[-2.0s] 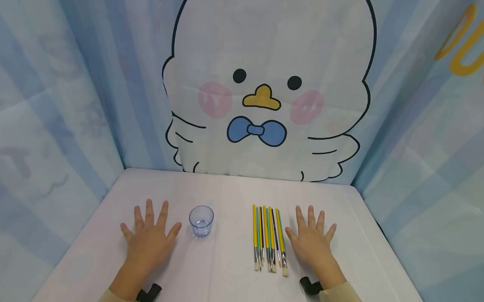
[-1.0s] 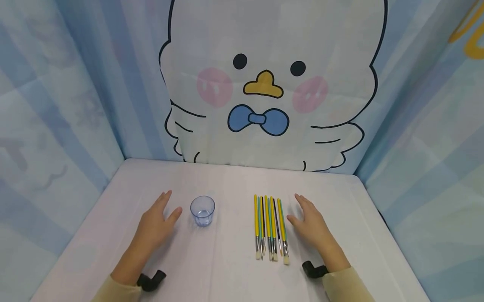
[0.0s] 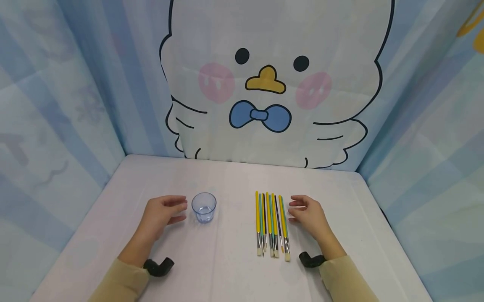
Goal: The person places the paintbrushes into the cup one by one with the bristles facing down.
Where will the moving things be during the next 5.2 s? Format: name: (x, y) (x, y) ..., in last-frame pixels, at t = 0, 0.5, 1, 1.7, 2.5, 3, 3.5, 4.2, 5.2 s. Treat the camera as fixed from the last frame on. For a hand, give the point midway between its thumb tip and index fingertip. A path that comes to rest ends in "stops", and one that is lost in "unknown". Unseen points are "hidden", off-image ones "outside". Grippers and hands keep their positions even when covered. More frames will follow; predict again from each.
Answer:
thin green paintbrush: (286, 223) (286, 223) (286, 223) (284, 223) (288, 221) (284, 210) (267, 196) (237, 188) (205, 181)
right hand: (290, 202) (288, 206) (285, 207) (283, 208) (286, 207) (285, 193) (269, 180) (239, 171) (208, 165)

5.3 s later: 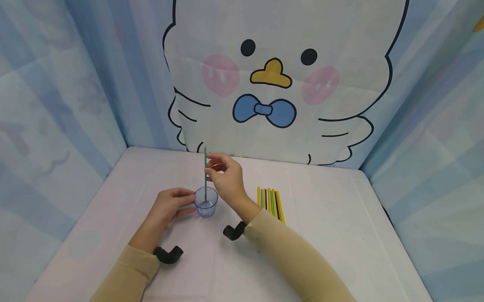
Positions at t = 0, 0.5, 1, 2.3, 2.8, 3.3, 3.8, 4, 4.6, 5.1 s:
wide yellow paintbrush: (281, 215) (281, 215) (281, 215) (281, 215) (281, 215) (281, 215) (281, 215) (281, 215) (284, 223) (286, 225)
right hand: (208, 162) (201, 169) (199, 171) (227, 181) (249, 187) (269, 191) (283, 196) (284, 199) (281, 205) (282, 206)

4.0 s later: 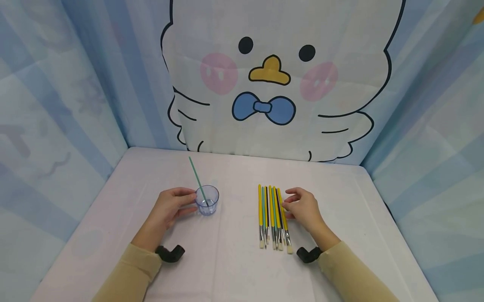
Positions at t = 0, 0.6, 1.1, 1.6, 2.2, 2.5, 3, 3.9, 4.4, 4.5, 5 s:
wide yellow paintbrush: (284, 220) (284, 220) (286, 221) (286, 217) (280, 206) (274, 199) (261, 190) (232, 175) (221, 168) (219, 167) (214, 166)
right hand: (285, 196) (282, 202) (283, 204) (283, 199) (278, 185) (274, 179) (263, 172) (236, 158) (226, 152) (223, 152) (218, 151)

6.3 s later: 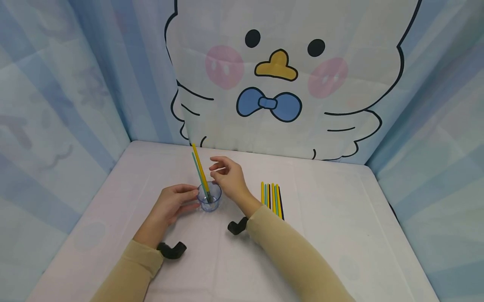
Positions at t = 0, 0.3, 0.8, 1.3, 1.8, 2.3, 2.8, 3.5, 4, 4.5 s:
thin black paintbrush: (282, 211) (282, 211) (282, 211) (282, 211) (282, 211) (282, 211) (282, 211) (289, 220) (294, 221) (295, 219)
right hand: (212, 165) (219, 166) (231, 171) (240, 176) (253, 182) (270, 188) (283, 194) stops

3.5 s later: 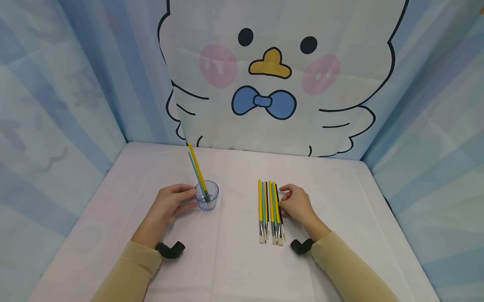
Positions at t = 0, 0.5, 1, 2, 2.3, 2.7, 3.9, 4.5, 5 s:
thin black paintbrush: (281, 212) (282, 213) (284, 210) (258, 185) (251, 180) (241, 170) (212, 170) (208, 176) (204, 176)
right hand: (280, 195) (280, 197) (280, 194) (260, 170) (254, 165) (246, 157) (215, 156) (208, 164) (211, 170)

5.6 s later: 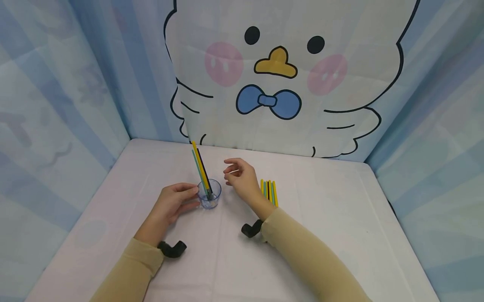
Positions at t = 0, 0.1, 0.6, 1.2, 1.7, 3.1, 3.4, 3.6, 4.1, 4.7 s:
yellow paintbrush: (276, 201) (276, 201) (276, 201) (276, 201) (276, 201) (279, 213) (286, 210) stops
right hand: (226, 168) (229, 168) (241, 172) (258, 178) (271, 183) (277, 197) (278, 196) (278, 196) (277, 191) (271, 181)

